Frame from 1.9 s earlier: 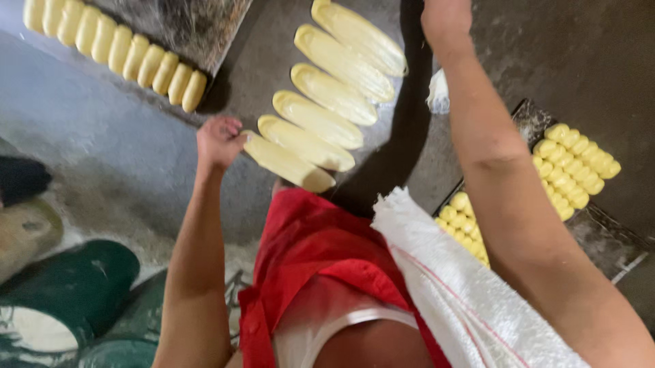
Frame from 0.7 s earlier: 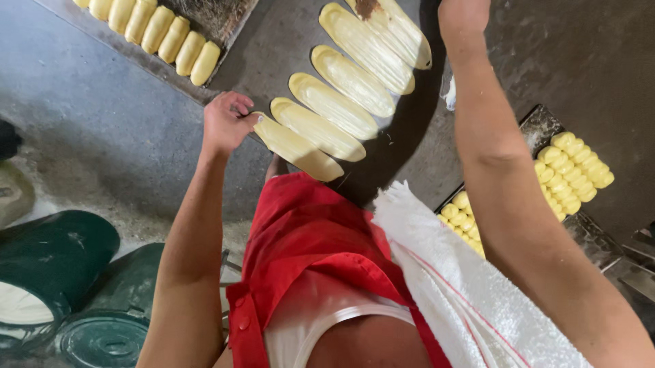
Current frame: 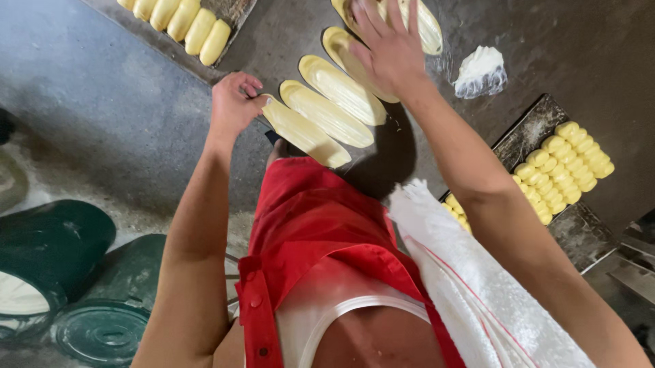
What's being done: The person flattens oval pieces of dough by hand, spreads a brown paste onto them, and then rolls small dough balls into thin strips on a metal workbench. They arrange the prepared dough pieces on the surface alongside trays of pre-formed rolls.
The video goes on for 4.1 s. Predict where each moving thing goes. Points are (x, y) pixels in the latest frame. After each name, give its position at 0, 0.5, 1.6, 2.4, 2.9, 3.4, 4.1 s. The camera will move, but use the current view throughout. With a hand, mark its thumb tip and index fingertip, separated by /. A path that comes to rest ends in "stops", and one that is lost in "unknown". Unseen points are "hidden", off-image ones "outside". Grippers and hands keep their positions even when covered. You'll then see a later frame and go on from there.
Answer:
yellow dough piece: (305, 133) (306, 129) (340, 146) stops
left hand: (266, 99)/(258, 89) (263, 95)/(256, 84) (288, 87)/(277, 78) (311, 62)/(305, 21) (362, 99)/(363, 54) (308, 107)/(296, 71) (328, 91)/(322, 50)
right hand: (358, 53)/(364, 14) (349, 57)/(354, 17) outside (386, 105)/(390, 69) (434, 61)/(444, 29) outside (373, 116)/(377, 80)

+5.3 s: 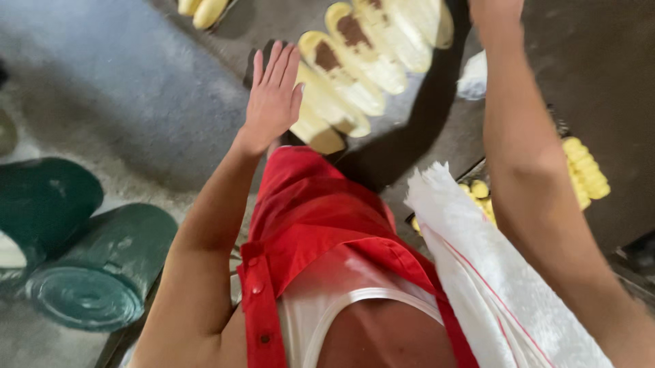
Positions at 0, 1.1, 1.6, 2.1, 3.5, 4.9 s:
yellow dough piece: (315, 131) (315, 131) (315, 131) (315, 131) (315, 131) (354, 136)
left hand: (300, 88)/(294, 52) (303, 86)/(300, 50) (320, 98)/(317, 61) (292, 109)/(286, 69) (300, 104)/(290, 69) (369, 127)/(360, 98)

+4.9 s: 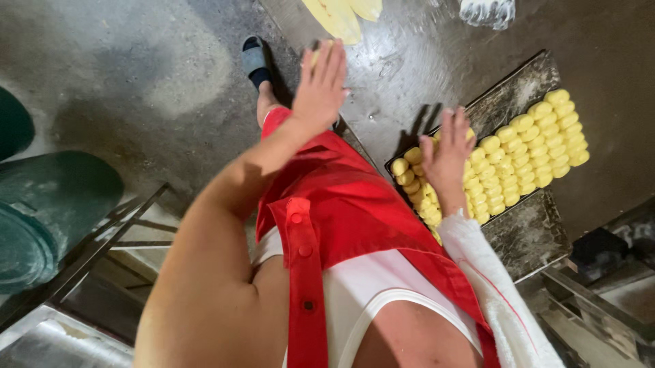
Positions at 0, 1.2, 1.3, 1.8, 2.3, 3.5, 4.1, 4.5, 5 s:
yellow dough piece: (317, 58) outside outside hidden hidden outside stops
yellow dough piece: (333, 15) (333, 15) (333, 15) (333, 15) (333, 15) outside outside outside outside
yellow dough piece: (365, 6) (365, 6) (365, 6) (365, 6) (365, 6) (365, 6) (365, 6) (365, 6) outside
left hand: (339, 76)/(334, 38) outside outside outside outside (305, 16)/outside outside outside (356, 52)/(355, 2)
right hand: (420, 141)/(445, 112) (421, 123)/(446, 109) (418, 122)/(444, 108) (411, 129)/(437, 116) (433, 112)/(457, 92) (419, 123)/(441, 103) (422, 103)/(448, 82) (417, 107)/(441, 88) (415, 121)/(437, 106)

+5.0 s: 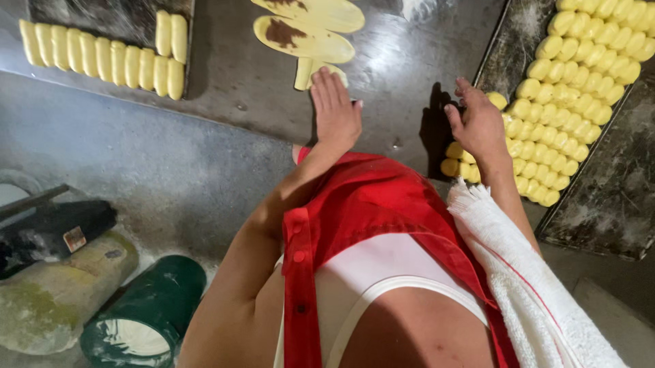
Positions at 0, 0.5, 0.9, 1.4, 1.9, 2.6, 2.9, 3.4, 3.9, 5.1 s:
yellow dough piece: (312, 75) (263, 57) (222, 42) (166, 22) (170, 40) stops
yellow dough piece: (304, 39) (304, 39) (304, 39) (304, 39) (304, 39) (350, 36) (361, 39) (289, 22) (218, 5) (201, 13)
yellow dough piece: (312, 10) (312, 10) (312, 10) (312, 10) (312, 10) (312, 10) (312, 10) (312, 10) (312, 10) outside
left hand: (356, 102)/(326, 75) (332, 69)/(309, 44) (350, 84)/(334, 60) (170, 24)/(160, 17) (253, 29)/(245, 17) (343, 35)/(316, 7) (355, 31)/(327, 10) (312, 21)/outside (228, 16)/outside outside
right hand: (449, 111)/(459, 82) (458, 103)/(468, 76) (458, 101)/(465, 76) (434, 93)/(440, 70) (413, 111)/(418, 89) (457, 108)/(461, 83) (472, 101)/(476, 77) (460, 88)/(462, 61) (450, 77)/(455, 52) (486, 78)/(493, 51)

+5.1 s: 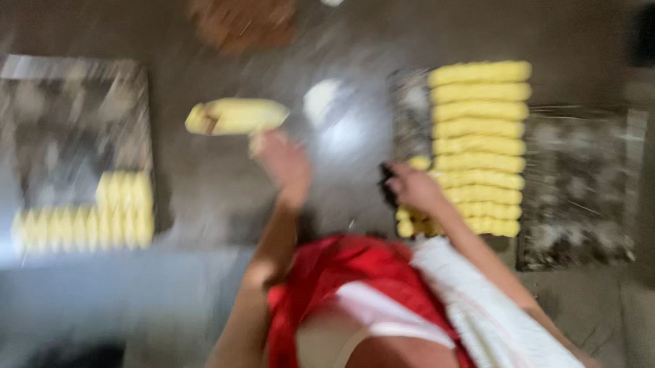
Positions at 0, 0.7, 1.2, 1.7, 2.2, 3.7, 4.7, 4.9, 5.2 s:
yellow dough piece: (261, 145) (288, 143) (240, 141) (201, 172) (155, 208) stops
yellow dough piece: (237, 117) (237, 117) (237, 117) (237, 117) (290, 124) (147, 198) (110, 228) stops
left hand: (298, 144)/(267, 131) (288, 142)/(261, 132) (237, 153)/(229, 139) (192, 181)/(173, 178) (360, 126)/(331, 107) (151, 199)/(152, 195) (445, 112)/(452, 86) unknown
right hand: (391, 183)/(388, 162) (396, 193)/(394, 174) (376, 186)/(371, 169) (364, 188)/(358, 170) (403, 197)/(402, 180) (331, 168)/(319, 142) (490, 165)/(497, 162) (492, 175)/(488, 188) (450, 164)/(466, 146)

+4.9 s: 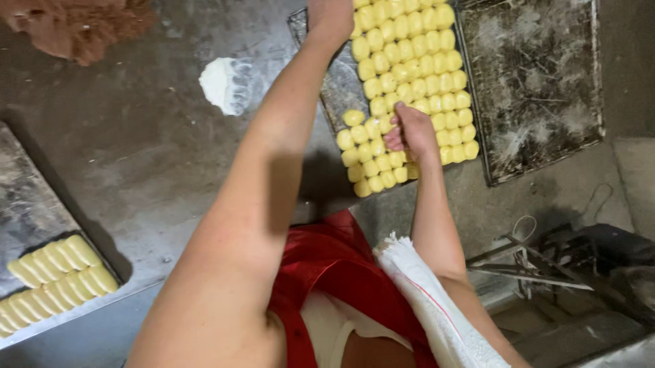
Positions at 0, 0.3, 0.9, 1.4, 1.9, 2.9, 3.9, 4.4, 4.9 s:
yellow dough piece: hidden (230, 25) (133, 145) (144, 131) (146, 135) (101, 156) stops
yellow dough piece: hidden hidden hidden hidden hidden hidden (144, 186) (144, 167) (140, 171)
right hand: (396, 105)/(395, 122) (328, 116)/(342, 86) (201, 140)/(198, 100) (145, 178)/(133, 136) (127, 194)/(115, 144) (266, 128)/(276, 96) (191, 152)/(190, 115) (147, 205)/(140, 165) (135, 217)/(134, 173)

